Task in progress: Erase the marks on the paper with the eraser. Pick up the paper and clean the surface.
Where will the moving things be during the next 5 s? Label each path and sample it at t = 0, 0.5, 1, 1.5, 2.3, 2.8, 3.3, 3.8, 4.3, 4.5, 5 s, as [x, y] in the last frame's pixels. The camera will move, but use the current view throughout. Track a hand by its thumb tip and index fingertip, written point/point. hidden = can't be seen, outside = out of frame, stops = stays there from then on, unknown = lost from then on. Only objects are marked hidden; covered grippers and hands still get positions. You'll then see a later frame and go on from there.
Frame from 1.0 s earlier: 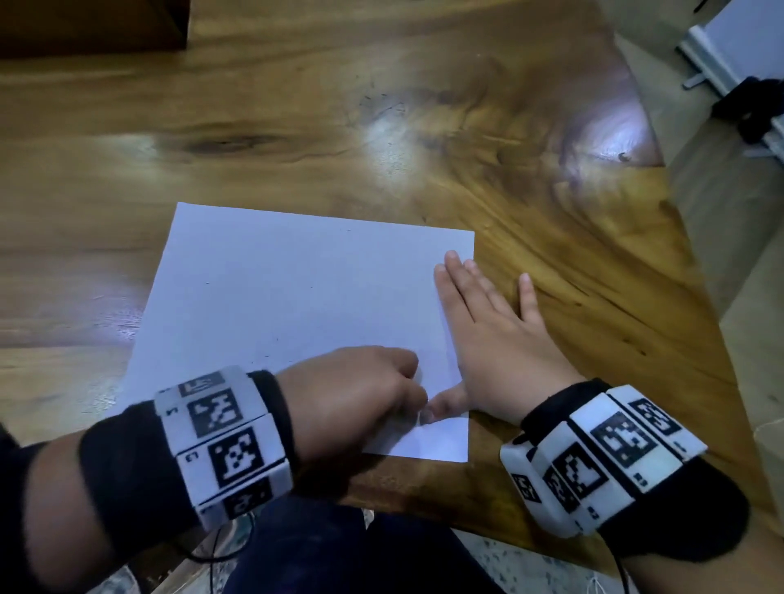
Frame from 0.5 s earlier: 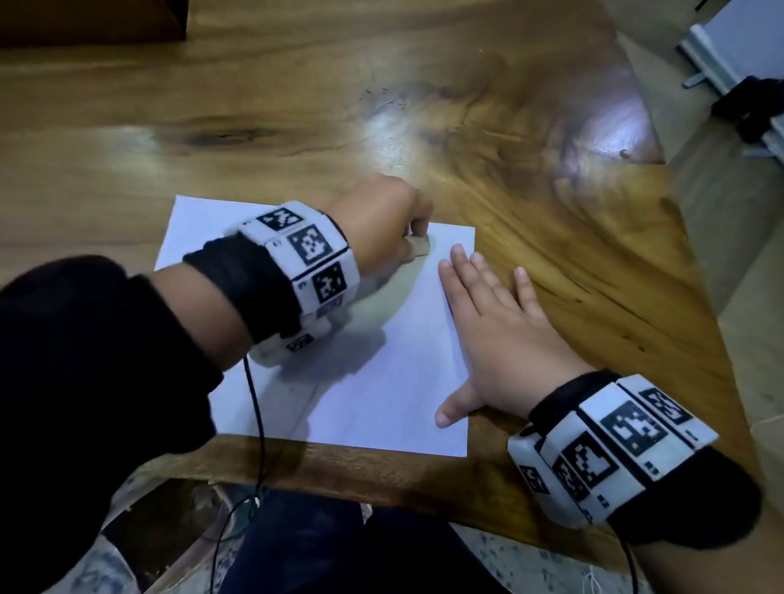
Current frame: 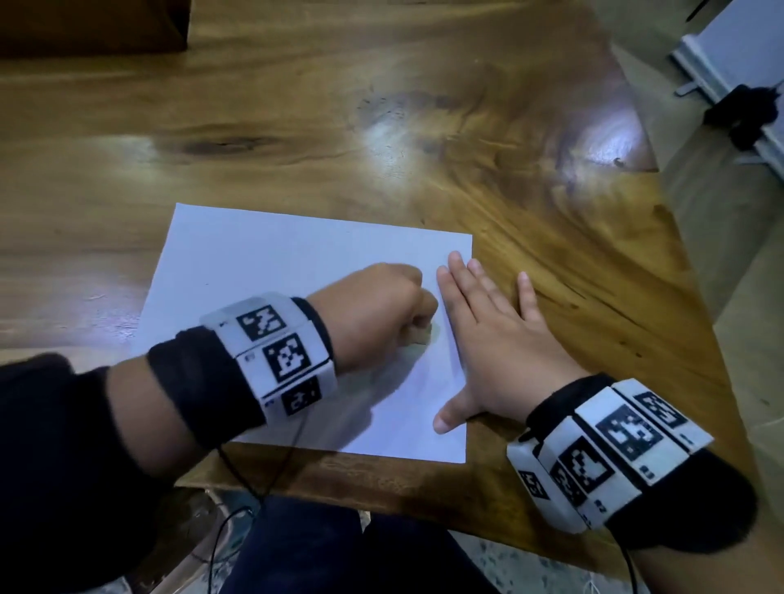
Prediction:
small white eraser: [418, 334] [376, 249] [338, 172] [334, 175] [334, 175] [334, 175] [334, 175] hidden hidden hidden hidden
white sheet of paper: [306, 279] [306, 279] [306, 279] [315, 332] [336, 360] [330, 362] [153, 423] outside outside outside outside
left hand: [418, 333]/[414, 339] [412, 350]/[407, 358] [339, 172]/[343, 160] [250, 267]/[242, 204] [244, 361]/[216, 289] [168, 366]/[151, 297] outside outside outside outside outside
right hand: [426, 431]/[441, 262] [426, 431]/[442, 263] [425, 428]/[444, 259] [413, 312]/[452, 207] [456, 295]/[440, 280] [461, 285]/[447, 270] [252, 310]/[233, 294] outside [22, 567]/outside [90, 558]/[71, 543] [141, 541]/[131, 529]

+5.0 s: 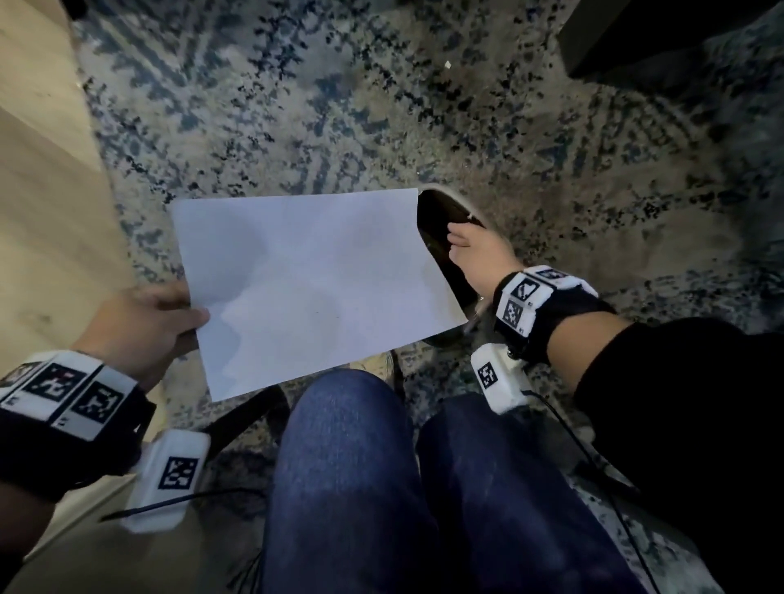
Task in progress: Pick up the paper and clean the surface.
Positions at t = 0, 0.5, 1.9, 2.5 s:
white sheet of paper: [312, 284] [324, 270] [323, 300] [303, 295]
left hand: [210, 306]/[222, 291] [247, 318]/[256, 309] [244, 348]/[260, 324] [224, 340]/[253, 313]
right hand: [450, 252]/[449, 226] [289, 372]/[281, 288] [282, 348]/[268, 282] [431, 294]/[448, 266]

